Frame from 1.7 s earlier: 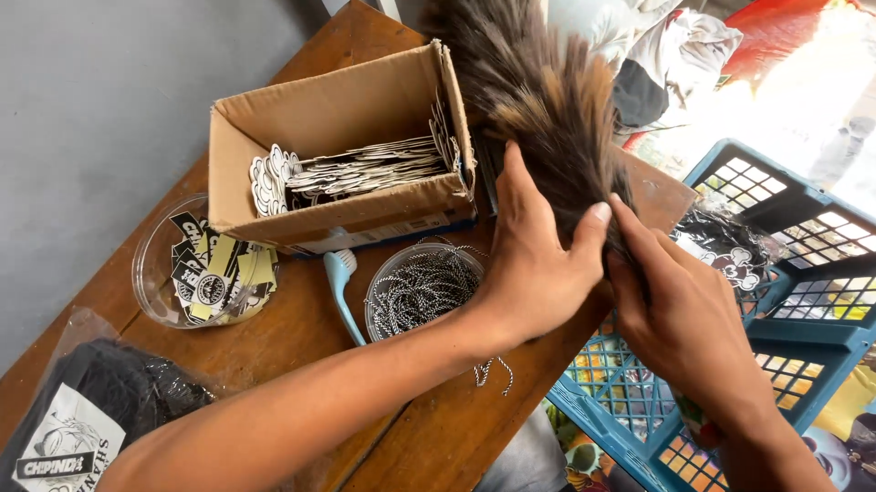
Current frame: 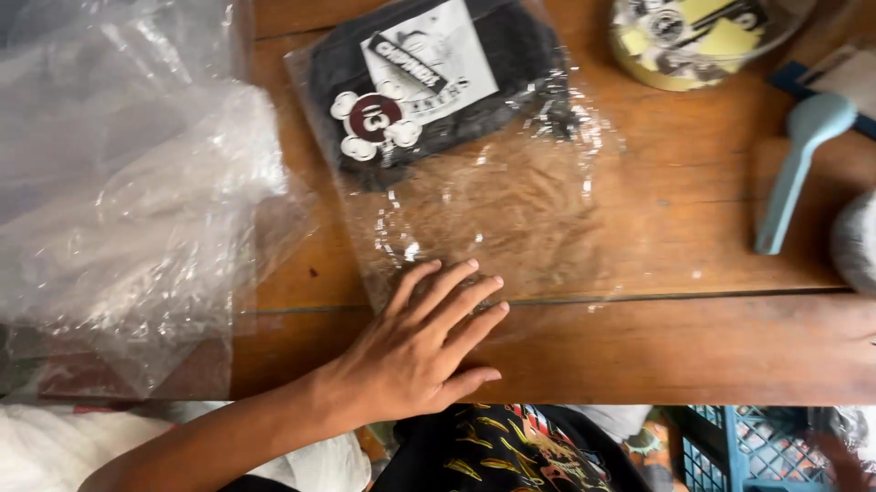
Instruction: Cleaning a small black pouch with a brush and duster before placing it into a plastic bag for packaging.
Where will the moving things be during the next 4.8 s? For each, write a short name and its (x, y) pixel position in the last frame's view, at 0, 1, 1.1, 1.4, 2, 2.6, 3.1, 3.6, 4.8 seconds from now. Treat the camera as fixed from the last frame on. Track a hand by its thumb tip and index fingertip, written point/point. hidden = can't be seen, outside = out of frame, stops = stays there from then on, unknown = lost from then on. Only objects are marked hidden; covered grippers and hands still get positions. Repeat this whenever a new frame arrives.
black pouch in a clear plastic bag: (435, 85) (427, 122) (427, 123) (424, 119) (435, 111) (436, 118) (430, 100) (431, 93) (423, 169)
left hand: (501, 375)/(501, 311) (406, 365)/(398, 363) (408, 382)/(397, 362) (387, 371)/(382, 365) (372, 344)/(343, 362) (362, 236)/(305, 166) (379, 220)/(329, 114) (369, 200)/(343, 132) (355, 299)/(368, 189)

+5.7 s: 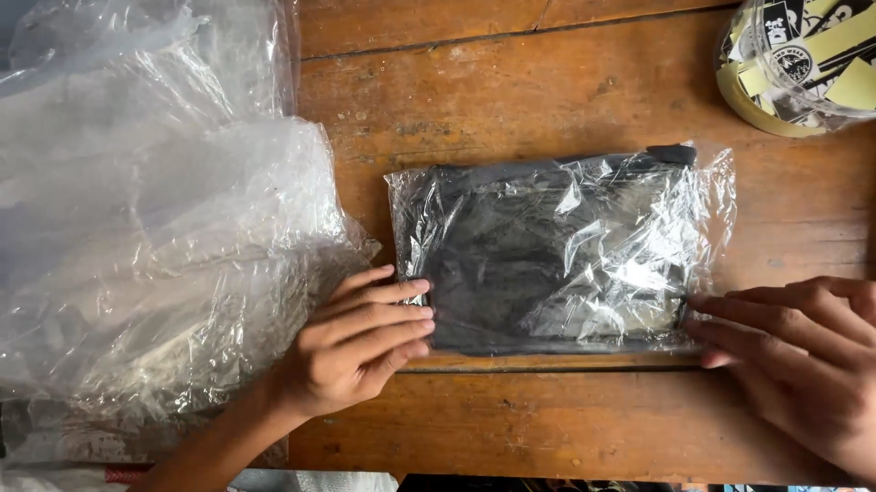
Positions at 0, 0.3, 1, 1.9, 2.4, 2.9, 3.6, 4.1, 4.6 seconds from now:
black pouch in a clear plastic bag: (554, 254) (557, 267) (566, 255) (561, 258) (562, 265) (562, 258) (570, 267) (569, 260) (565, 270)
left hand: (432, 347)/(432, 330) (441, 315)/(431, 252) (546, 314)/(551, 218) (547, 291)/(569, 212) (552, 298)/(566, 215) (561, 291)/(566, 199) (538, 281)/(535, 183) (515, 276)/(511, 186) (567, 302)/(574, 213)
right hand: (705, 344)/(690, 327) (683, 302)/(708, 267) (562, 292)/(611, 174) (568, 270)/(575, 177) (590, 281)/(597, 178) (562, 270)/(567, 176) (646, 272)/(640, 179) (625, 263)/(626, 174) (561, 281)/(534, 203)

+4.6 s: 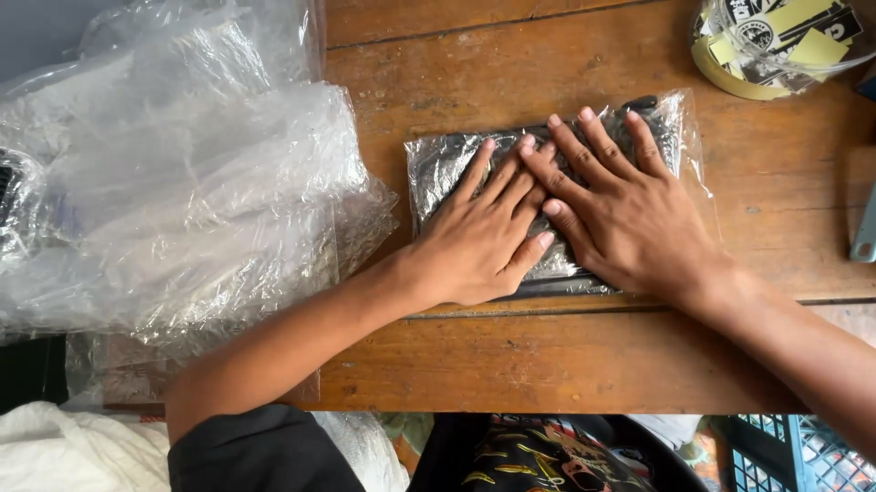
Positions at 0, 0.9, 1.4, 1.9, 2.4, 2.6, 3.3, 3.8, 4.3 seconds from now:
black pouch in a clear plastic bag: (550, 202) (561, 194) (571, 169) (563, 173) (563, 174) (563, 177) (563, 179) (563, 184) (576, 181)
left hand: (555, 239)/(559, 162) (483, 170)/(464, 125) (496, 243)/(503, 217) (567, 211)/(559, 117) (565, 222)/(559, 131) (568, 228)/(563, 132) (540, 228)/(529, 136) (533, 207)/(526, 121) (535, 185)/(520, 121)
right hand: (547, 213)/(523, 146) (664, 142)/(650, 87) (671, 242)/(671, 208) (565, 185)/(569, 95) (554, 189)/(560, 105) (568, 187)/(570, 107) (586, 204)/(583, 127) (594, 215)/(590, 123) (682, 158)/(725, 90)

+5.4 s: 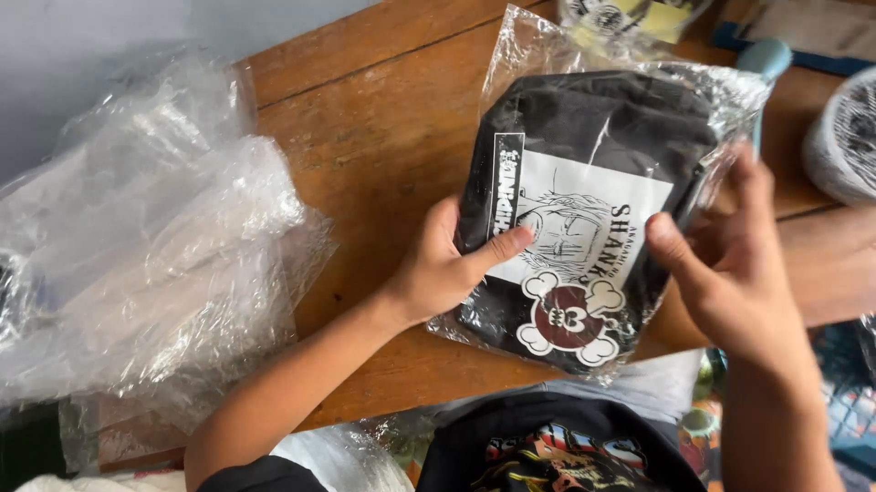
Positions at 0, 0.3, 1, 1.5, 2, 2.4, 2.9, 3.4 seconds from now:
black pouch in a clear plastic bag: (589, 219) outside outside outside outside outside outside outside
left hand: (531, 235)/(525, 223) (762, 322)/(750, 285) outside outside outside outside outside outside
right hand: (658, 221)/(722, 134) (865, 348)/outside outside outside outside outside outside outside

